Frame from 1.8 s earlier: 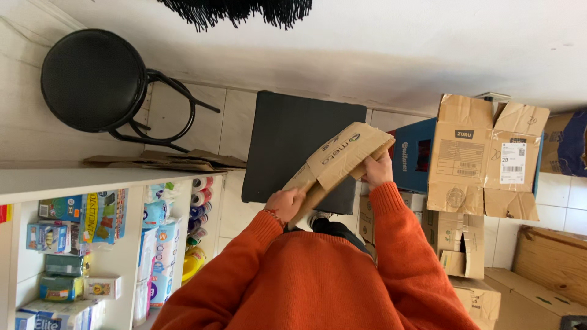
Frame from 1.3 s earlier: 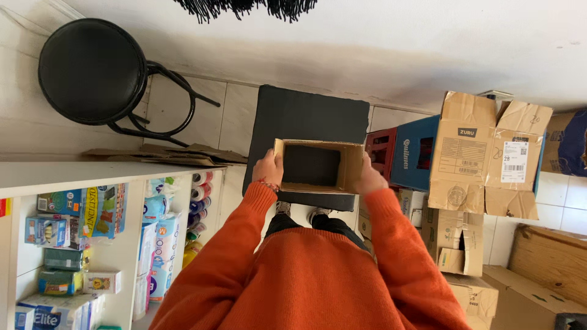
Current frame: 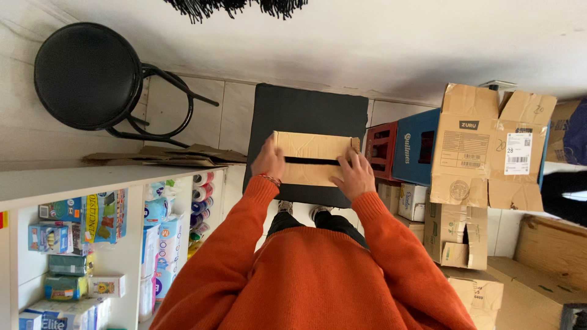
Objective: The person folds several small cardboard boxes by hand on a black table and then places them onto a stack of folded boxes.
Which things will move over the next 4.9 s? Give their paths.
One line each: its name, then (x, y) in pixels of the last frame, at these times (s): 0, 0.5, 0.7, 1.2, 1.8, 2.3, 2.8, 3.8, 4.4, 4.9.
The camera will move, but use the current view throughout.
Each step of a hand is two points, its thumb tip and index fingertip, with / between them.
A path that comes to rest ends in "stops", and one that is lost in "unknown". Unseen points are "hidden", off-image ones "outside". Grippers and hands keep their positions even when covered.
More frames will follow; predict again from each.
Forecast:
small Meto cardboard box: (315, 159) (315, 158) (315, 156) (313, 155) (321, 156) (322, 157) (325, 154) (328, 146) (318, 164) (316, 166)
left hand: (276, 147)/(275, 144) (325, 164)/(314, 131) (328, 160)/(323, 135) (332, 133)/(317, 122) (303, 155)/(311, 147) (303, 149)/(300, 137) (302, 179)/(295, 140) (299, 163)/(289, 154) (291, 187)/(289, 168) (300, 167)/(289, 172)
right hand: (332, 181)/(339, 157) (339, 171)/(339, 144) (337, 174)/(338, 156) (343, 177)/(341, 165) (316, 176)/(314, 156) (316, 178)/(328, 178) (339, 162)/(353, 149) (343, 176)/(359, 152) (346, 158)/(366, 135) (323, 186)/(335, 172)

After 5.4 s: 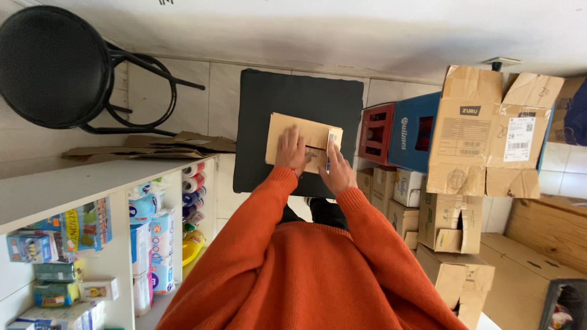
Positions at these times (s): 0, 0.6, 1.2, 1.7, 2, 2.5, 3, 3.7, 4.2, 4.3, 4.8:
small Meto cardboard box: (305, 145) (304, 140) (307, 150) (308, 152) (310, 150) (316, 153) (350, 169) (431, 281) outside outside outside
left hand: (311, 155)/(304, 136) (319, 121)/(304, 118) (291, 164)/(295, 144) (291, 144)/(285, 138) (297, 156)/(299, 129) (290, 160)/(282, 138) (309, 146)/(298, 150) (401, 236)/(399, 219) (429, 292)/(421, 277) (429, 295)/(421, 279) (437, 300)/(427, 285)
right hand: (324, 167)/(329, 139) (328, 168)/(324, 155) (300, 174)/(299, 153) (300, 179)/(313, 177) (306, 170)/(307, 159) (338, 158)/(347, 142) (379, 182)/(375, 174) (417, 281)/(412, 273) outside outside outside

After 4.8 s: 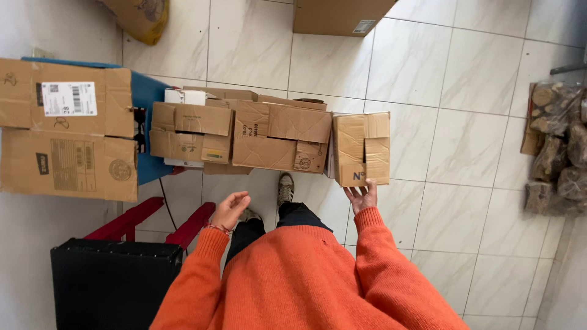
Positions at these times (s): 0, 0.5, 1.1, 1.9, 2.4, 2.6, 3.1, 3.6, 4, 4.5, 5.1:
small Meto cardboard box: (362, 148) (331, 149) (331, 149) (331, 149) hidden hidden hidden hidden hidden hidden hidden
Zuru cardboard box with white shipping label: (68, 128) (68, 128) (70, 133) (119, 212) (113, 265) (79, 324) outside outside outside outside outside
left hand: (251, 197)/(248, 193) (220, 195)/(220, 192) (96, 197)/(127, 208) (124, 283)/(104, 276) outside outside outside outside outside outside outside
right hand: (370, 175)/(369, 178) (311, 180)/(312, 192) (171, 187)/(182, 181) (133, 167)/(159, 153) (111, 229)/(97, 222) (90, 270)/(77, 265) (85, 274)/(73, 272) (52, 292)/(38, 293) outside/(20, 318) (49, 323)/(47, 329) outside

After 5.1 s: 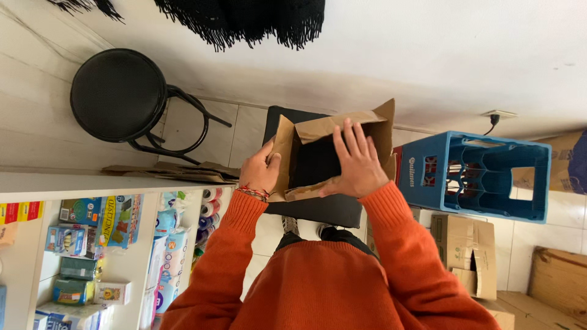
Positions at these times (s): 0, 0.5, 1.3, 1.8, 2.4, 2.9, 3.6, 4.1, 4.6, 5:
Zuru cardboard box with white shipping label: (332, 156) (326, 158) (336, 163) (333, 163) (325, 174) (325, 176) (325, 180) (320, 180) (326, 182) (325, 181)
left hand: (278, 155)/(278, 137) (268, 150)/(265, 134) (320, 162)/(316, 132) (327, 162)/(341, 125) (336, 160)/(338, 146) (338, 142)/(334, 132) (316, 190)/(324, 171) (313, 174)/(312, 163) (312, 173)/(316, 166) (292, 167)/(292, 169)
right hand: (318, 200)/(332, 129) (319, 186)/(331, 151) (364, 170)/(400, 141) (366, 173)/(369, 143) (350, 183)/(349, 166) (340, 191)/(338, 182) (318, 198)/(317, 187) (316, 212)/(326, 206) (321, 202)/(325, 182) (361, 166)/(358, 172)

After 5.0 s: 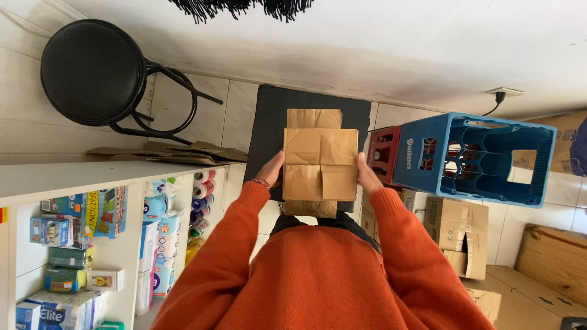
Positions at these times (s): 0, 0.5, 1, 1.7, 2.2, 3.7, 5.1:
Zuru cardboard box with white shipping label: (320, 164) (340, 105) (333, 154) (326, 155) (330, 153) (333, 155) (328, 149)
left hand: (285, 150)/(285, 151) (253, 125)/(283, 141) (303, 155)/(290, 144) (320, 182)/(298, 135) (294, 179)/(296, 138) (316, 168)/(318, 159) (342, 130)/(340, 128)
right hand: (358, 150)/(355, 154) (408, 150)/(384, 154) (359, 159)/(360, 162) (310, 167)/(350, 129) (322, 157)/(364, 120) (359, 146)/(347, 117) (323, 170)/(331, 153)

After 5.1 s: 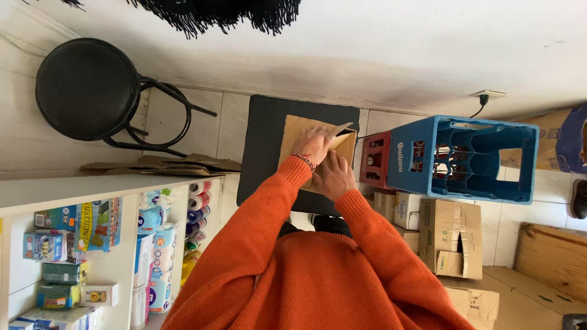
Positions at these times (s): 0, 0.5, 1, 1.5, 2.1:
left hand: (330, 135)/(328, 134) (333, 137)/(329, 134) (303, 170)/(307, 151) (308, 155)/(313, 140) (289, 149)/(285, 149)
right hand: (312, 175)/(320, 158) (319, 181)/(318, 162) (308, 179)/(310, 162) (312, 191)/(315, 184) (351, 151)/(357, 151)

